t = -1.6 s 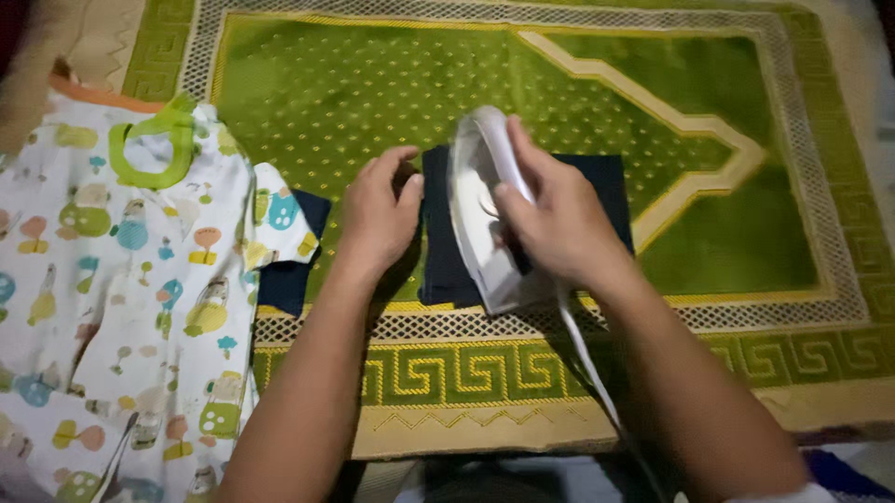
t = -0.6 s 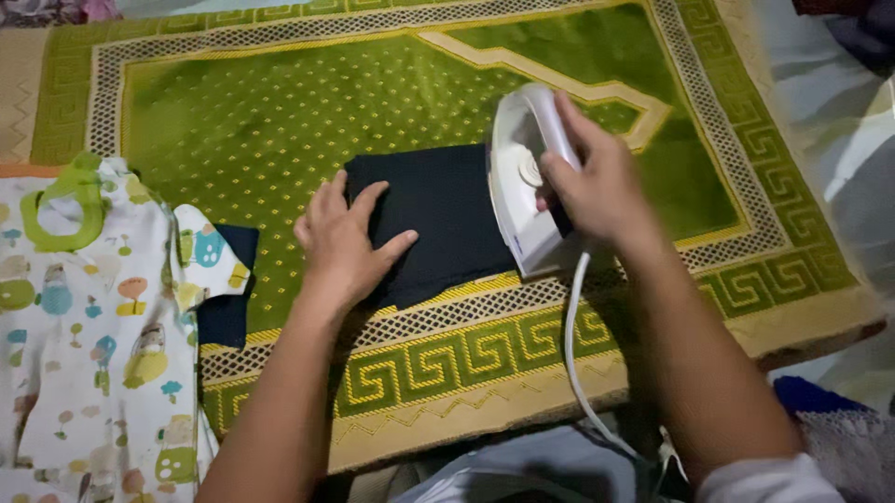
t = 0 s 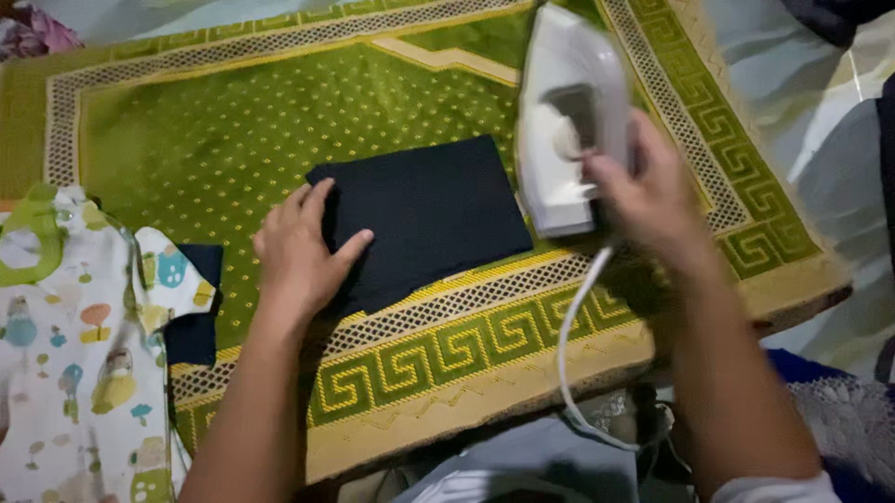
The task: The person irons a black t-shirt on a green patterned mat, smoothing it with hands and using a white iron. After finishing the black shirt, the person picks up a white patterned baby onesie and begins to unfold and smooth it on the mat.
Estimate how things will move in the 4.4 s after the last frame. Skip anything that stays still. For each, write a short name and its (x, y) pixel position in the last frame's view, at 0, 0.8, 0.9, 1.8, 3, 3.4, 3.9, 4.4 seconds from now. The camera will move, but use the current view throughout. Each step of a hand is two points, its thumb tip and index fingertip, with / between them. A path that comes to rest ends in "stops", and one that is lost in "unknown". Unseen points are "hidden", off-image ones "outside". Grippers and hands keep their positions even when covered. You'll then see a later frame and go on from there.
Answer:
white iron: (571, 126) (815, 203) (804, 198) (744, 214) stops
folded black t-shirt: (420, 221) (420, 221) (420, 221) (428, 225) (544, 39) (566, 25) (559, 35) (552, 34)
left hand: (369, 239)/(326, 181) (357, 225)/(324, 183) (356, 224)/(321, 181) (352, 195)/(322, 170) outside (534, 18)/outside (529, 87)/(499, 37) (329, 233)/(303, 202)
right hand: (594, 164)/(602, 120) (773, 259)/(794, 251) (768, 257)/(793, 250) (486, 158)/(505, 154) outside outside (552, 11)/outside (317, 137)/(337, 109)

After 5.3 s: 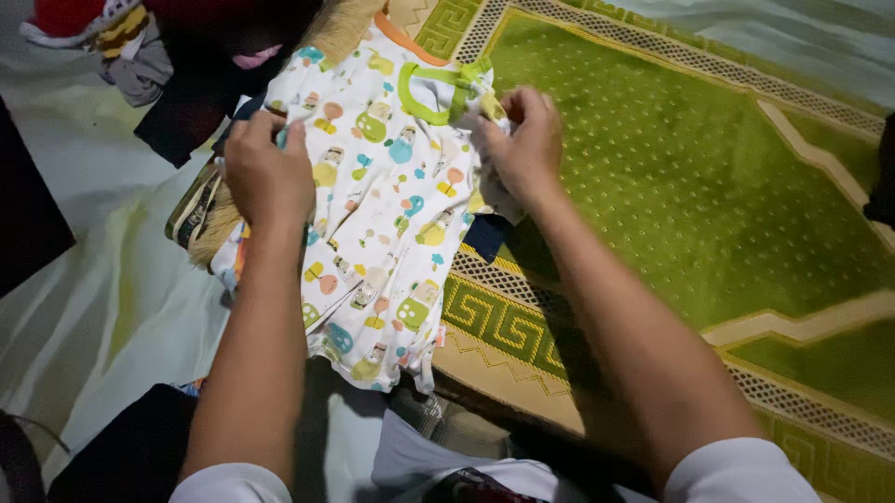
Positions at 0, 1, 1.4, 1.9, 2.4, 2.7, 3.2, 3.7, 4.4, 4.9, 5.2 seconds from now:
white patterned baby shirt with green collar: (385, 224) (722, 269) (715, 254) (683, 310) (706, 280) (706, 280) (706, 280) (706, 280) (706, 280) (706, 280) (712, 321)
pile of white patterned baby clothes: hidden (352, 196) (352, 196) (352, 196) (352, 196) (376, 200) (360, 204) (332, 160) (313, 131) (318, 153) (318, 153)
left hand: (298, 124)/(282, 126) (810, 137)/(819, 78) (623, 292)/(627, 280) (588, 374)/(579, 357) (539, 216)/(530, 167) (348, 110)/(298, 86) (315, 105)/(277, 90) (277, 66)/(212, 10) (248, 243)/(245, 226) (541, 234)/(525, 199) (636, 263)/(648, 219)
right hand: (483, 118)/(508, 111) outside (889, 374)/(888, 360) (849, 478)/(850, 460) (742, 335)/(749, 316) (533, 174)/(545, 171) (385, 113)/(382, 74) (386, 75)/(411, 54) (380, 123)/(382, 72) (682, 139)/(699, 101) outside

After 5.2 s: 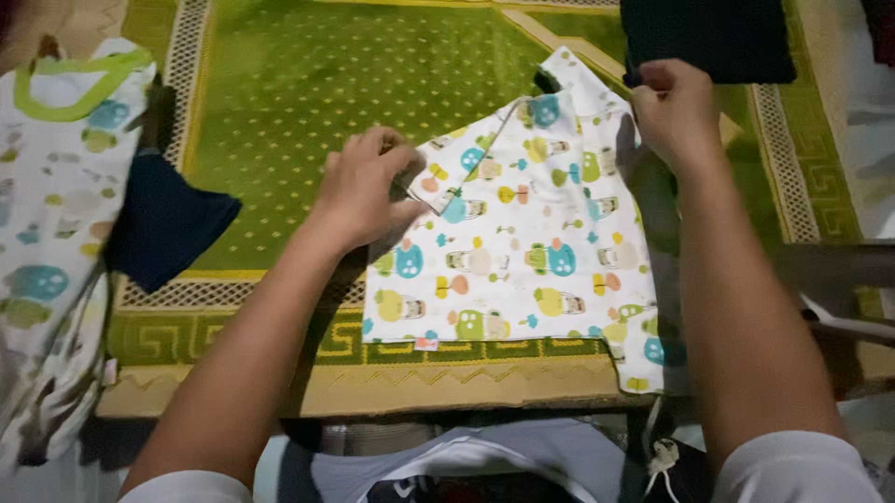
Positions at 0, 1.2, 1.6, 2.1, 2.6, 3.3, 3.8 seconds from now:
white patterned baby shirt with green collar: (517, 238) (495, 225) (508, 199) (514, 221) (514, 229) (476, 202) (476, 212)
left hand: (419, 215)/(412, 166) (368, 90)/(343, 85) (403, 240)/(368, 182) (374, 282)/(374, 270) (370, 135)/(331, 117) (346, 42)/(331, 48) (360, 60)/(340, 54)
right hand: (636, 85)/(638, 65) (604, 96)/(613, 69) (658, 214)/(698, 193) (679, 310)/(703, 263) (683, 102)/(696, 109) (629, 24)/(634, 15) (628, 29)/(623, 12)

